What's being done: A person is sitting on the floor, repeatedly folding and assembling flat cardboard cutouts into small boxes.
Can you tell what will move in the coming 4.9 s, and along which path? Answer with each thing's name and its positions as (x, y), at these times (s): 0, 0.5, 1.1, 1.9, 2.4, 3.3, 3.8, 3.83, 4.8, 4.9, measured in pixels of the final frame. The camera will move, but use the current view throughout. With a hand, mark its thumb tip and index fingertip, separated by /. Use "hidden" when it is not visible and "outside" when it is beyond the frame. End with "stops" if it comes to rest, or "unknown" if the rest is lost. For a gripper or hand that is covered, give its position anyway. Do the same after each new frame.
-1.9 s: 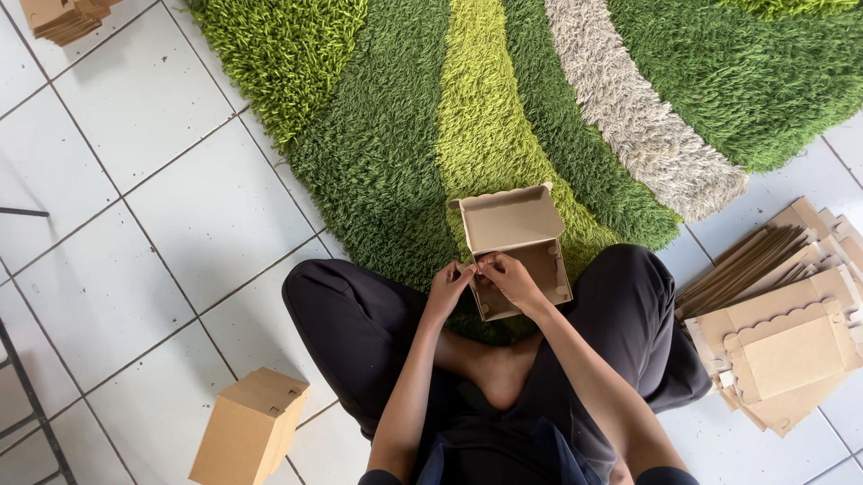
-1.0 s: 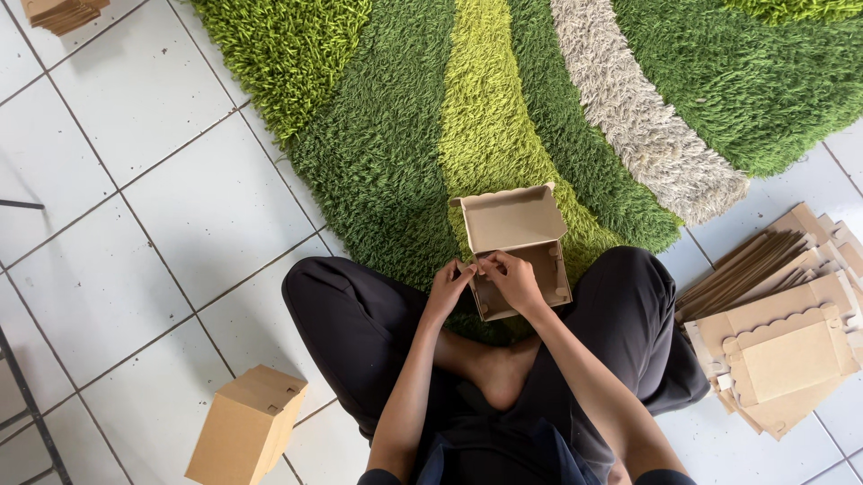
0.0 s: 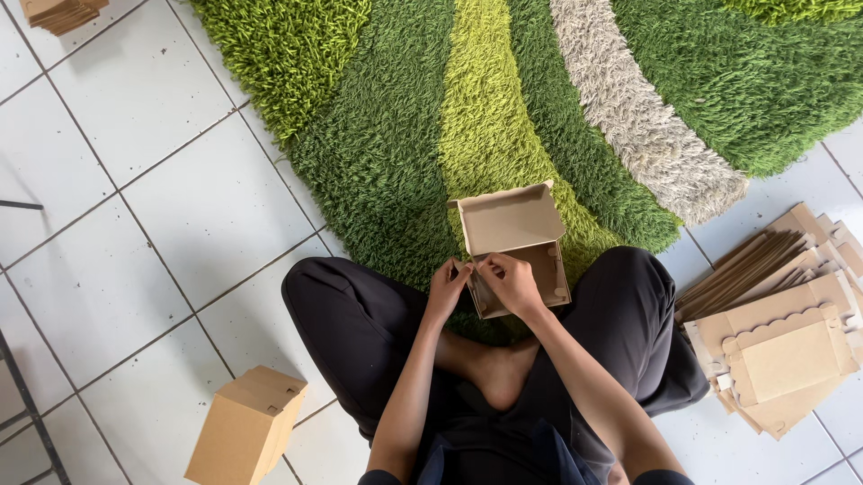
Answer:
left hand: (476, 264)/(460, 258) (473, 261)/(472, 277) (475, 264)/(474, 278) (473, 266)/(474, 267) (473, 266)/(475, 268) (484, 265)/(473, 259) (475, 266)/(476, 275) (475, 266)/(477, 275) (474, 267)/(473, 273) (473, 267)/(470, 271)

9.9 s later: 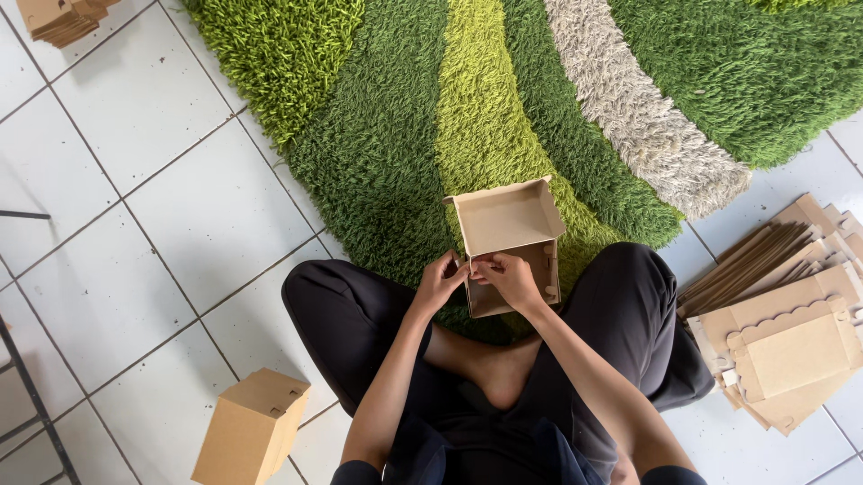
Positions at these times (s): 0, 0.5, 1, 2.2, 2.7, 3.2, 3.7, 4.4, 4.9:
small brown cardboard box with scalloped lid: (508, 247) (512, 244) (511, 243) (510, 248) (509, 247) (480, 240) (479, 239) (473, 232) (474, 231)
left hand: (469, 262)/(460, 274) (468, 258)/(463, 271) (468, 257)/(465, 265) (470, 262)/(466, 262) (465, 264)/(464, 262) (435, 246)/(435, 233) (442, 255)/(431, 232) (440, 257)/(424, 225) (445, 269)/(433, 229)
right hand: (477, 266)/(476, 267) (480, 262)/(478, 262) (479, 257)/(479, 258) (474, 263)/(472, 265) (476, 268)/(476, 271) (514, 241)/(539, 214) (521, 255)/(524, 226) (501, 260)/(517, 218) (508, 260)/(517, 220)

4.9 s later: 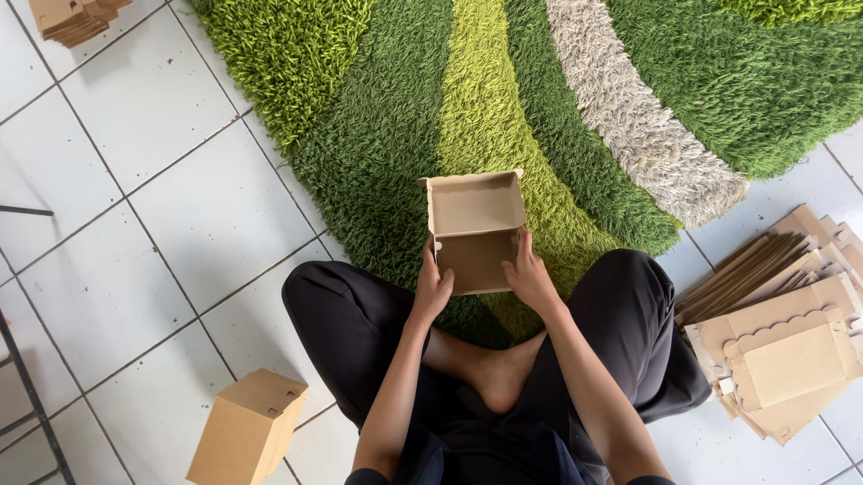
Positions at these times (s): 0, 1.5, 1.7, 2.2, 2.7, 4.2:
small brown cardboard box with scalloped lid: (476, 234) (486, 242) (485, 242) (479, 251) stops
left hand: (446, 272)/(435, 231) (419, 248)/(431, 234) (415, 248)/(429, 236) (435, 268)/(441, 256) (442, 279)/(445, 258) (434, 286)/(434, 253)
right hand: (508, 264)/(518, 225) (539, 234)/(529, 215) (554, 229)/(541, 225) (502, 266)/(507, 233) (510, 265)/(510, 236) (514, 286)/(505, 240)

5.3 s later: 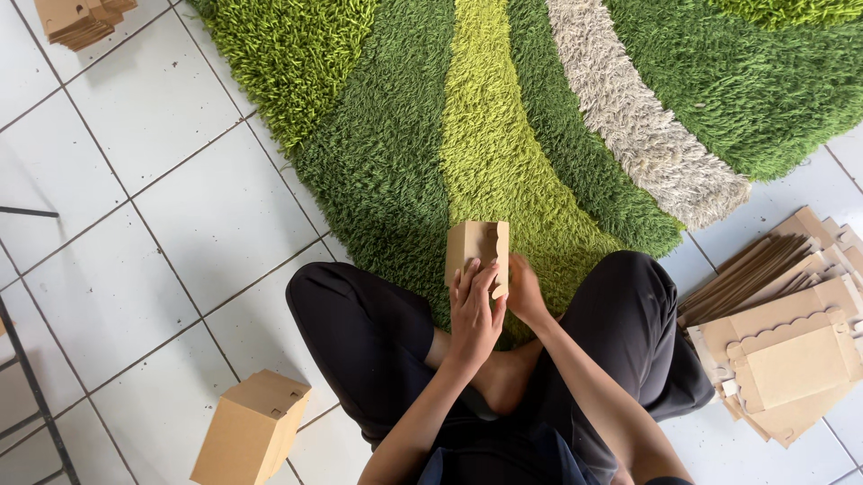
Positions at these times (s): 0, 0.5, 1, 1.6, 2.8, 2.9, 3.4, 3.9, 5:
left hand: (503, 294)/(498, 266) (506, 299)/(499, 295) (507, 302)/(498, 305) (492, 301)/(481, 304) (490, 296)/(486, 300) (492, 295)/(487, 301) (483, 292)/(482, 296) (470, 296)/(476, 286) (433, 284)/(440, 272)
right hand: (507, 267)/(503, 244) (506, 278)/(489, 266) (504, 283)/(506, 285) (511, 293)/(514, 295) (495, 296)/(505, 296) (497, 297)/(505, 298) (490, 295)/(497, 297) (479, 294)/(498, 282) (510, 287)/(505, 266)

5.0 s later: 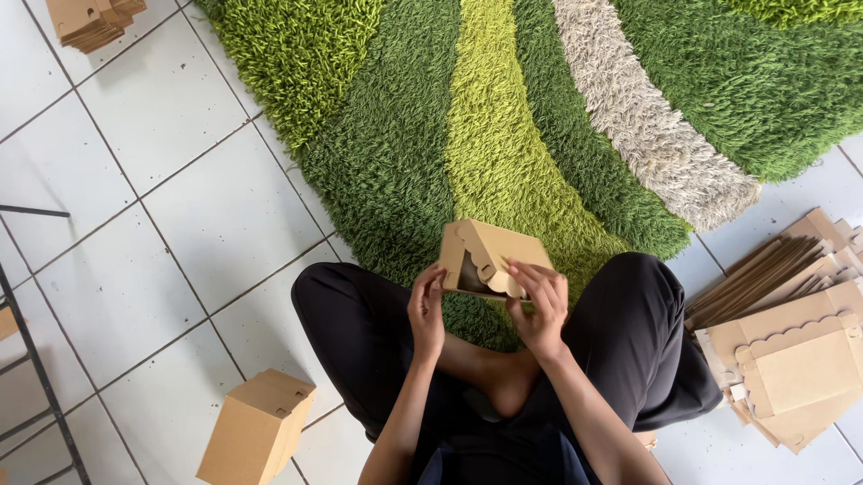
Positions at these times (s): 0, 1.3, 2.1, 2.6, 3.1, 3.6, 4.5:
small brown cardboard box with scalloped lid: (494, 260) (492, 263) (492, 272) (474, 269) stops
left hand: (436, 284)/(443, 271) (466, 280)/(422, 262) (457, 289)/(447, 285) (520, 298)/(495, 271) (494, 293)/(491, 289) (504, 295)/(500, 283) (496, 297)/(503, 299)
right hand: (513, 287)/(508, 266) (488, 292)/(481, 268) (532, 274)/(536, 266) (515, 282)/(511, 274) (522, 280)/(511, 274) (516, 286)/(508, 280) (520, 287)/(519, 289)

